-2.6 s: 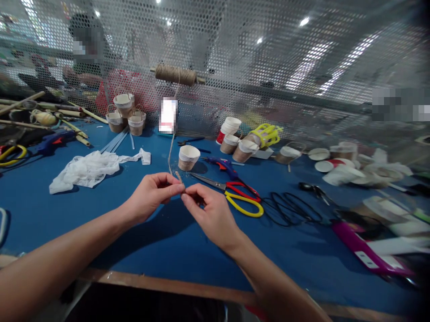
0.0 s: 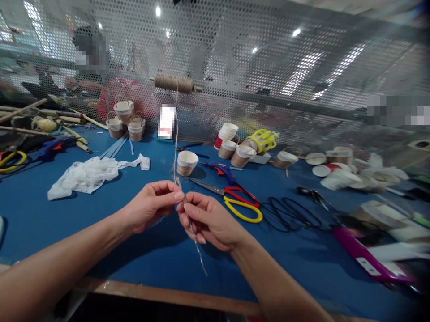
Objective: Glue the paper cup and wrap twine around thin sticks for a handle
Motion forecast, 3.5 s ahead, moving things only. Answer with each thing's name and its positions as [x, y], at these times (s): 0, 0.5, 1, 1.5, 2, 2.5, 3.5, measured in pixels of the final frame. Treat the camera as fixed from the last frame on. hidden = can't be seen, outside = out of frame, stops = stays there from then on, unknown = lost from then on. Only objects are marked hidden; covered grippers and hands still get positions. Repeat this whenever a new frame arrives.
thin stick partly wrapped in twine: [190, 224] [185, 196] [187, 221] [185, 222] [182, 200] [183, 198] [180, 193]

